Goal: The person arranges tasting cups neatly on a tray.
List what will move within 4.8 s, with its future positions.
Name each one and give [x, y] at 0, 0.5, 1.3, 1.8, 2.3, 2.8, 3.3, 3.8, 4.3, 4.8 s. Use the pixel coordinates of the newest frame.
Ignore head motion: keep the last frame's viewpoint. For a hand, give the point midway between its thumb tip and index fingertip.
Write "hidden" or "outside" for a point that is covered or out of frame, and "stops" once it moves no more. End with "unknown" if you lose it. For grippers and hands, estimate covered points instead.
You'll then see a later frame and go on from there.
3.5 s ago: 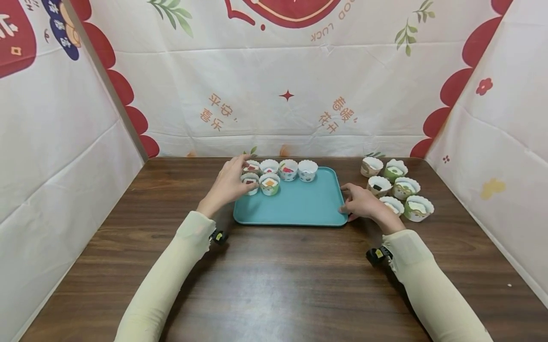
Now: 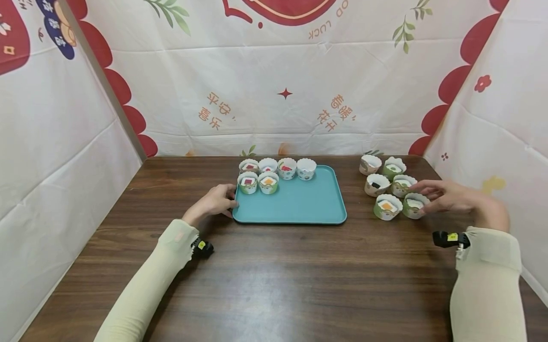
green paper cup with pale cream sample: [415, 206] [415, 206] [415, 206] [422, 202] [421, 189] [409, 178] [393, 173] [373, 173] [351, 178] [330, 181]
right hand: [421, 202] [418, 204] [419, 205] [424, 201] [422, 186] [410, 176] [394, 168] [376, 167] [356, 174] [335, 179]

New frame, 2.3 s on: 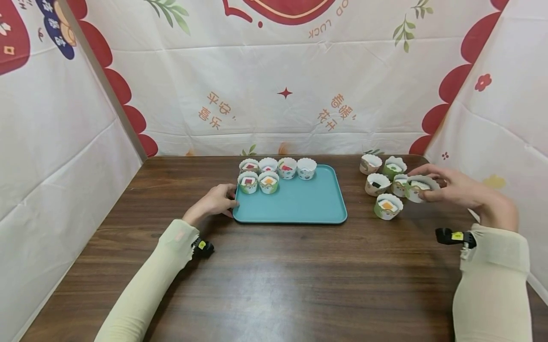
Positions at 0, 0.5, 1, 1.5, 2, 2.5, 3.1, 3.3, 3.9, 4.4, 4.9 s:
green paper cup with pale cream sample: [421, 188] [410, 178] [394, 172] [373, 172] [352, 178] [330, 180] [301, 177] [295, 178] [289, 182] stops
right hand: [422, 186] [410, 175] [395, 168] [377, 166] [356, 173] [335, 178] [307, 175] [301, 175] [298, 179] stops

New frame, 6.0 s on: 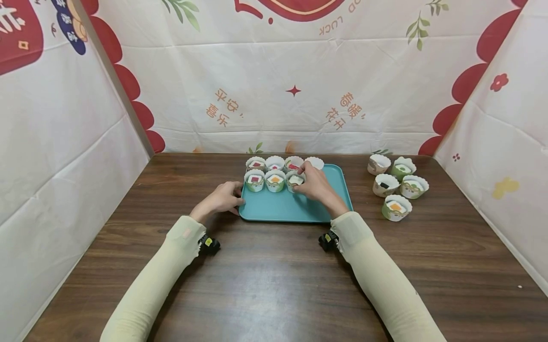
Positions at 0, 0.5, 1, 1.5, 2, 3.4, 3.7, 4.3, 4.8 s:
right hand: [305, 181] [306, 178] [315, 176] [332, 174] [372, 178] [407, 203] [405, 208] stops

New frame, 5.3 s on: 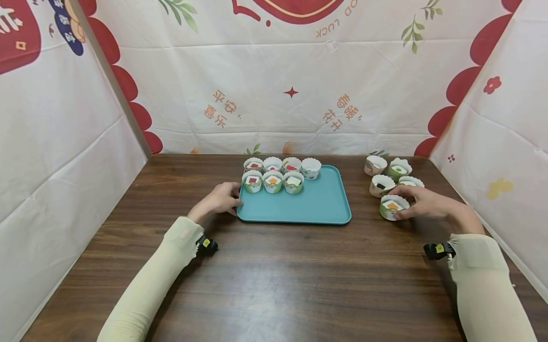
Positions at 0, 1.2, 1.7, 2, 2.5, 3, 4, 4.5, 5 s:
green paper cup with orange sample: [393, 207] [389, 201] [386, 196] [384, 194] [379, 189] [370, 190] [341, 181] [325, 177] [318, 176]
right hand: [398, 208] [394, 202] [392, 196] [389, 194] [383, 188] [375, 188] [346, 179] [332, 175] [326, 172]

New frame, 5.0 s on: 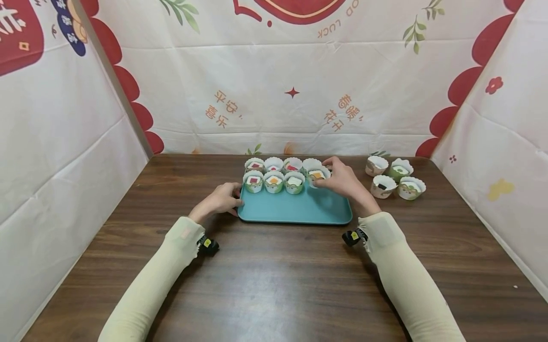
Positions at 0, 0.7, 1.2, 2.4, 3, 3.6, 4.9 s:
right hand: [327, 173] [326, 176] [326, 179] [325, 179] [326, 178] [334, 172] [398, 152]

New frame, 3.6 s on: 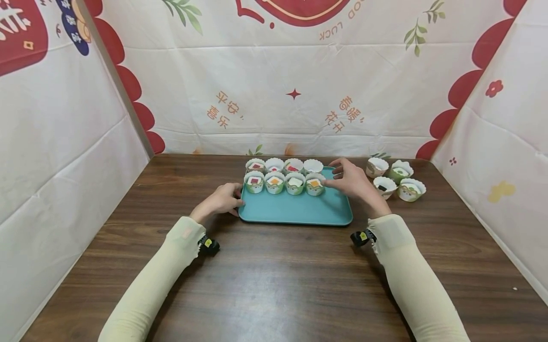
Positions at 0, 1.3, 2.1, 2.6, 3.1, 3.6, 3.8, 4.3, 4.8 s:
green patterned paper tasting cup: [412, 190] [412, 190] [412, 190] [410, 190] [410, 190] [410, 190] [410, 189] [415, 181] [419, 169]
right hand: [335, 173] [399, 154] [414, 177] [417, 182] [420, 185] [419, 185] [419, 184] [425, 177] [426, 164]

